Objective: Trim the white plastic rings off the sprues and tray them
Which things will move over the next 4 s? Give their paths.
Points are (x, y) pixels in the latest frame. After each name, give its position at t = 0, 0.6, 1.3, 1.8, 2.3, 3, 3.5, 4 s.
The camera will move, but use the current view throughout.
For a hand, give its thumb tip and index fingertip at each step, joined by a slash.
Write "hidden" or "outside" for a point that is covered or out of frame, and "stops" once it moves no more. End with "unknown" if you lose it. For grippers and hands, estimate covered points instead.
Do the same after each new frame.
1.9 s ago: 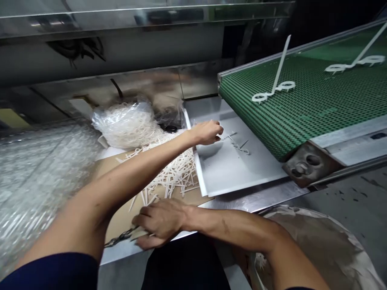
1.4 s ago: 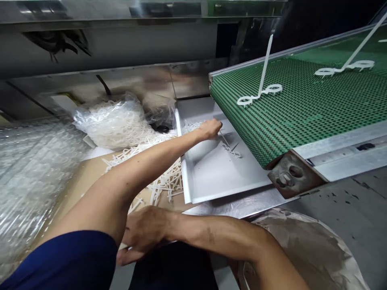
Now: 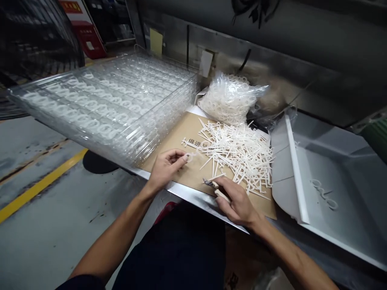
flush cutters with cream handles: (215, 188) (221, 178) (220, 176) (219, 178) stops
white plastic ring: (187, 158) (202, 162) (205, 165) (206, 167) (206, 168) (207, 169) (205, 167) (204, 166)
white plastic sprue: (198, 153) (212, 156) (216, 159) (220, 165) (220, 166) (221, 167) hidden hidden
left hand: (190, 157)/(188, 157) (204, 161)/(202, 160) (207, 169)/(206, 159) (206, 173)/(205, 163) (207, 174)/(206, 163) (209, 174)/(207, 164) stops
right hand: (217, 195)/(211, 183) (223, 182)/(217, 179) (222, 180)/(218, 185) (222, 182)/(217, 188) (223, 182)/(217, 188) (222, 182)/(220, 194) stops

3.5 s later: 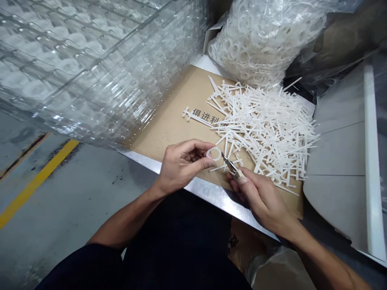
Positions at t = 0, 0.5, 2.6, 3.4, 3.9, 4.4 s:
flush cutters with cream handles: (233, 169) (232, 170) (232, 198) (204, 207) (209, 200) (243, 177)
white plastic sprue: hidden hidden hidden hidden (357, 109) (260, 126)
white plastic ring: hidden hidden hidden hidden (295, 96) (225, 131)
left hand: (219, 164)/(215, 148) (221, 164)/(213, 149) outside (272, 142)/(270, 138) (303, 108)/(302, 93) (230, 131)/(220, 126)
right hand: (236, 175)/(231, 188) (237, 177)/(234, 191) (231, 204)/(224, 190) (210, 222)/(212, 196) (214, 213)/(216, 192) (247, 188)/(235, 182)

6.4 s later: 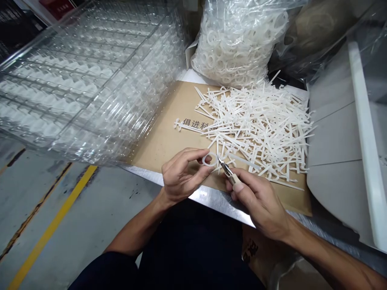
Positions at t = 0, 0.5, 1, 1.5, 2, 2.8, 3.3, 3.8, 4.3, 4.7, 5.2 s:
flush cutters with cream handles: (229, 172) (230, 173) (231, 168) (238, 165) (238, 161) (236, 170) (236, 172) (232, 171) (235, 171) (239, 166) (253, 164)
white plastic sprue: (222, 157) (222, 160) (206, 176) (199, 215) (200, 204) (201, 204) (201, 204) (201, 211) (210, 246) (223, 89) hidden
white plastic ring: (209, 160) (210, 161) (207, 155) (190, 143) hidden hidden hidden hidden (187, 249) (206, 104) (230, 174)
left hand: (213, 165)/(210, 151) (213, 166)/(212, 151) (210, 163)/(208, 149) (195, 146)/(188, 135) (195, 207)/(198, 207) (200, 204)/(201, 205) (198, 205)/(199, 206) (197, 211)/(198, 213) (195, 244)/(196, 244) (214, 97)/(215, 101) (232, 177)/(231, 174)
right hand: (233, 180)/(224, 183) (233, 180)/(227, 188) (232, 172)/(234, 188) (240, 172)/(227, 173) (243, 174)/(229, 172) (243, 178)/(224, 172) (241, 179)/(224, 177) (237, 179)/(222, 176) (240, 180)/(224, 178) (245, 177)/(228, 178) (240, 178)/(235, 168)

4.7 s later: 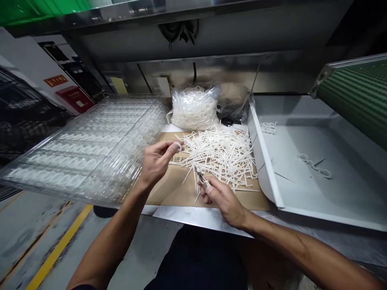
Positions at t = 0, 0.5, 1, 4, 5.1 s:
flush cutters with cream handles: (203, 180) (211, 177) (211, 177) (189, 206) (187, 204)
white plastic ring: (177, 147) (199, 187) (204, 191) hidden hidden
left hand: (179, 143)/(182, 144) (201, 189)/(202, 188) (203, 197)/(204, 184) (187, 107)/(185, 104) (257, 129)/(244, 128)
right hand: (205, 185)/(199, 191) (203, 187)/(203, 183) (202, 187)/(202, 183) (197, 211)/(191, 195) (199, 209)/(194, 197)

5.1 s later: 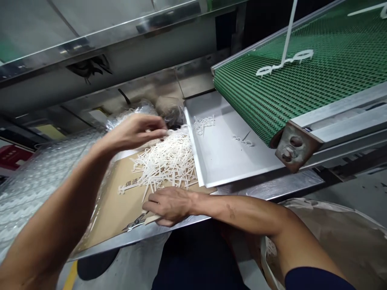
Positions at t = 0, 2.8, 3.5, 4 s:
flush cutters with cream handles: (140, 220) (154, 199) stops
left hand: (167, 135)/(162, 137) (135, 201)/(131, 195) stops
right hand: (154, 218)/(148, 209) (146, 211)/(147, 200) (151, 205)/(154, 202) (150, 204)/(155, 204)

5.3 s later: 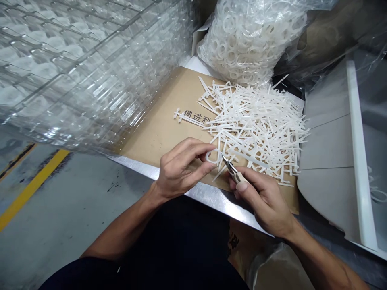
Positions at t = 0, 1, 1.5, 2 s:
flush cutters with cream handles: (234, 172) (232, 161) (246, 162) (266, 163)
white plastic ring: (213, 156) (204, 157) (207, 161) (211, 167)
right hand: (236, 179)/(227, 181) (231, 170)/(231, 174) unknown

